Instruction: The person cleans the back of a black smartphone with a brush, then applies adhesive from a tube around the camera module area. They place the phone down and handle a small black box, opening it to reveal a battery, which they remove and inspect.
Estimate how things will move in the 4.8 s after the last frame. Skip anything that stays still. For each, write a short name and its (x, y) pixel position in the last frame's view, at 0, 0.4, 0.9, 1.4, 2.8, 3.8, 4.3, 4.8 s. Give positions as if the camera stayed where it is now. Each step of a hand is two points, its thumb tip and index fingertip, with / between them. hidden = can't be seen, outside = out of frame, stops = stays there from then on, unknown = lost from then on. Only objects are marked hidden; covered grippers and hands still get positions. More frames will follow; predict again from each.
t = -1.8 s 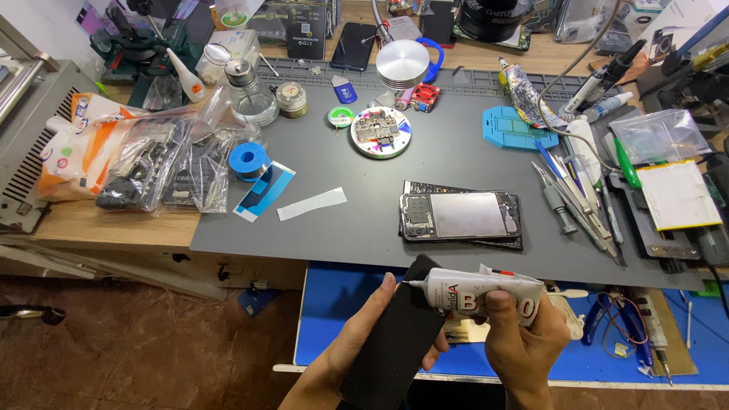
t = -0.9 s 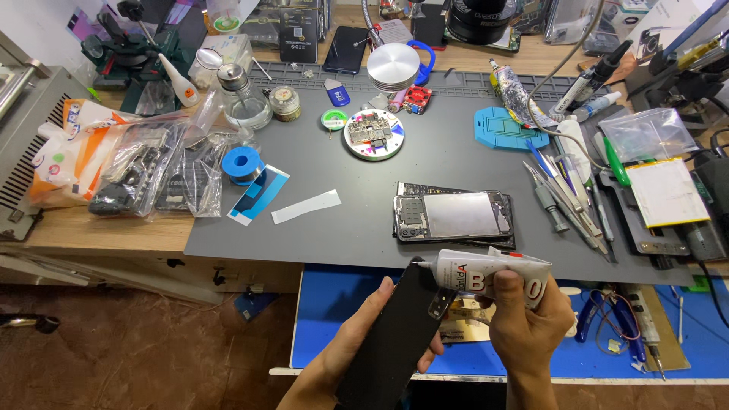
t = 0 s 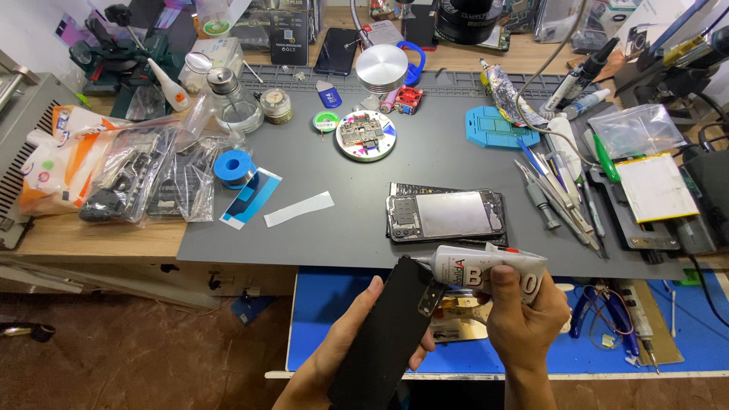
black smartphone: (385, 337) (380, 334) (373, 328) (367, 325) (360, 321) stops
B-7000 adhesive tube: (486, 271) (487, 272) (485, 275) (487, 276) (488, 284) (487, 291) (480, 300) (472, 311)
left hand: (380, 277)/(431, 324) (375, 273)/(426, 336) (366, 267)/(420, 322) (362, 265)/(414, 326) (348, 263)/(407, 308) (343, 264)/(405, 290) stops
right hand: (502, 265)/(498, 263) (502, 267)/(499, 264) (501, 269)/(496, 265) (502, 272)/(499, 266) (503, 280)/(500, 275) (503, 287)/(500, 282) (494, 298)/(491, 295) (486, 307)/(485, 304)

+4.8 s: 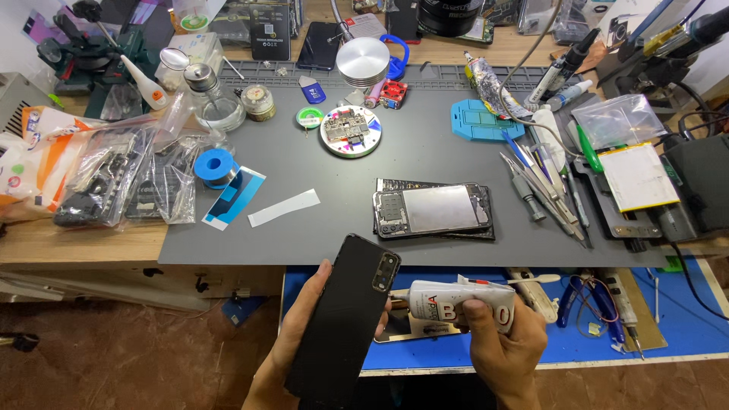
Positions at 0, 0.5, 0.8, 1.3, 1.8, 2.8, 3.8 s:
black smartphone: (343, 319) (342, 318) (339, 316) (339, 314) (334, 311) (328, 304) (320, 298)
B-7000 adhesive tube: (459, 305) (455, 312) (450, 317) (447, 321) (442, 332) (430, 345) (419, 364)
left hand: (327, 259)/(391, 283) (326, 257)/(386, 286) (323, 254)/(384, 276) (321, 256)/(382, 274) (315, 252)/(379, 271) (306, 248)/(369, 261) (296, 243)/(355, 258)
right hand: (473, 301)/(473, 298) (468, 308)/(467, 304) (462, 313)/(461, 311) (459, 319)/(465, 311) (455, 330)/(456, 322) (441, 341)/(446, 329) (427, 360)/(438, 341)

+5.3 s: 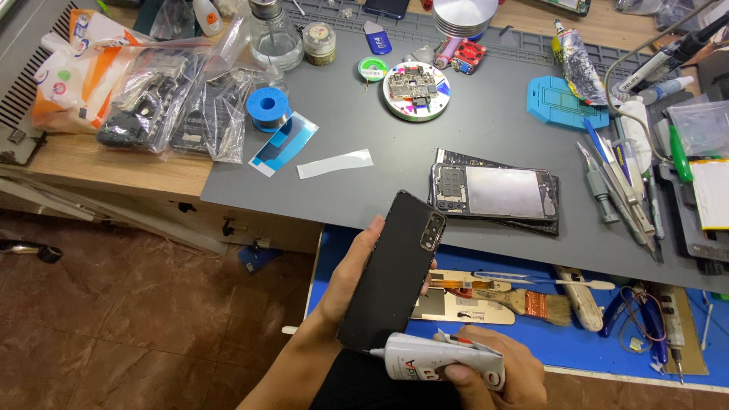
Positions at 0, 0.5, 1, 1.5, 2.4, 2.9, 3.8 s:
black smartphone: (392, 273) (404, 278) (410, 283) (414, 285) (361, 270) (331, 284) (339, 291)
B-7000 adhesive tube: (440, 360) (437, 361) (436, 360) (442, 353) (515, 292) (443, 307) (441, 307)
left hand: (380, 216)/(434, 246) (391, 223)/(445, 251) (403, 227)/(449, 266) (408, 229)/(449, 275) (326, 215)/(401, 217) (280, 241)/(359, 225) (289, 249)/(386, 261)
right hand: (451, 357)/(456, 342) (446, 358)/(451, 342) (445, 359)/(449, 347) (453, 350)/(460, 331) (552, 285)/(505, 257) (459, 301)/(454, 276) (458, 303)/(451, 278)

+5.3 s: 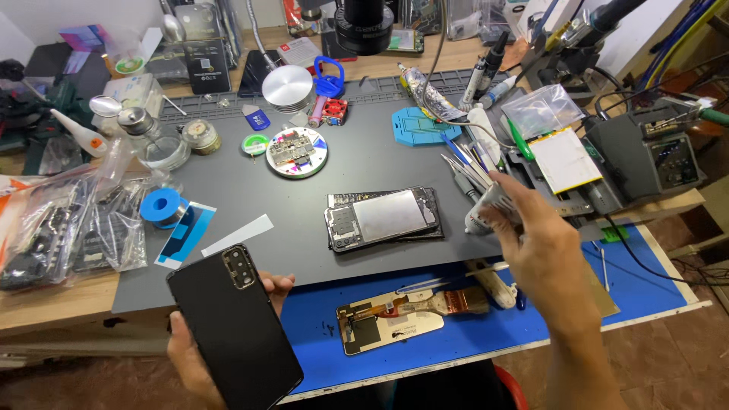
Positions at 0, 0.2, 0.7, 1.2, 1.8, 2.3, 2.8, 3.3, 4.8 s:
black smartphone: hidden (232, 318) (227, 212) (232, 207) stops
B-7000 adhesive tube: (490, 207) (521, 250) (522, 301) (509, 320) (482, 320) (468, 316) stops
disassembled phone with loose screen: (382, 219) (382, 219) (382, 219) (382, 219) (382, 219) (382, 219) (382, 225) (377, 210) (362, 175)
right hand: (488, 220)/(496, 181) (518, 257)/(529, 212) (518, 293)/(533, 279) (523, 306)/(531, 291) (503, 316)/(509, 304) (455, 250)/(458, 256) (388, 252)/(381, 214) (387, 231)/(383, 211) (416, 185)/(416, 201)

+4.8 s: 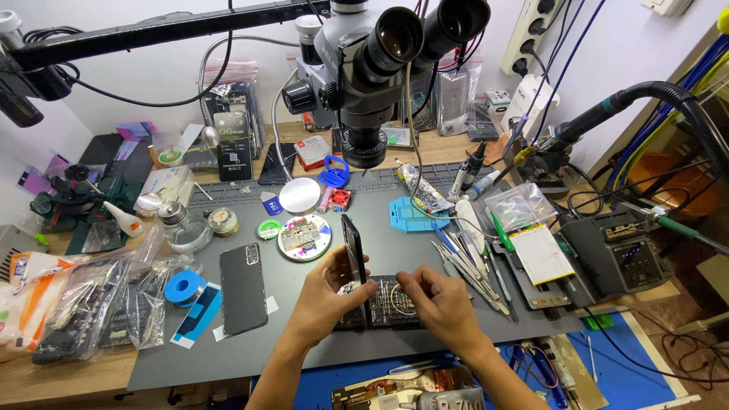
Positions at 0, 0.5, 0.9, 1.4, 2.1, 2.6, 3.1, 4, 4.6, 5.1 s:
disassembled phone with loose screen: (357, 268) (363, 300) (366, 307) (365, 262) (362, 273) (359, 276) (359, 276) (359, 277) (354, 270) (348, 269)
left hand: (376, 288)/(365, 252) (376, 301)/(381, 288) (378, 312)/(379, 295) (381, 306)/(366, 247) (378, 319)/(365, 264) (374, 317)/(361, 267) (374, 315)/(360, 265) (372, 316)/(356, 261) (372, 320)/(355, 254) (372, 318)/(358, 267)
right hand: (402, 280)/(403, 292) (379, 290)/(379, 242) (369, 295)/(369, 247) (363, 296)/(379, 224) (363, 308)/(364, 226) (373, 303)/(371, 228) (447, 227)/(392, 238) (371, 328)/(369, 248) (347, 317)/(344, 234) (349, 315)/(338, 242)

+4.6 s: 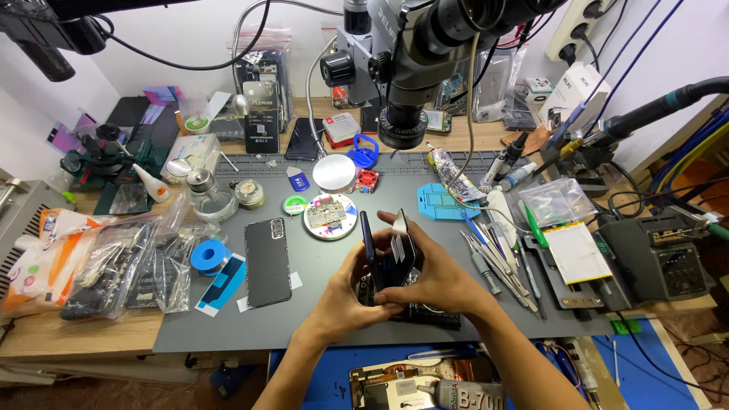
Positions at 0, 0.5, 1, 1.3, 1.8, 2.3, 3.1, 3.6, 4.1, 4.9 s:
disassembled phone with loose screen: (385, 253) (379, 251) (363, 236) (357, 237) (353, 235) (344, 239) (345, 239) (340, 239) (349, 236) (343, 242)
left hand: (401, 305)/(387, 237) (399, 303)/(387, 251) (380, 276)/(344, 247) (375, 275)/(335, 253) (373, 274)/(333, 248) (372, 275)/(332, 249) (370, 276)/(336, 244) (370, 278)/(335, 247) (369, 275)/(330, 248) (370, 277)/(334, 244)
right hand: (376, 300)/(377, 216) (380, 298)/(371, 223) (397, 270)/(403, 250) (379, 277)/(377, 260) (380, 278)/(372, 262) (378, 282)/(366, 259) (374, 283)/(366, 261) (376, 283)/(370, 267) (377, 280)/(371, 265) (369, 274)/(368, 266)

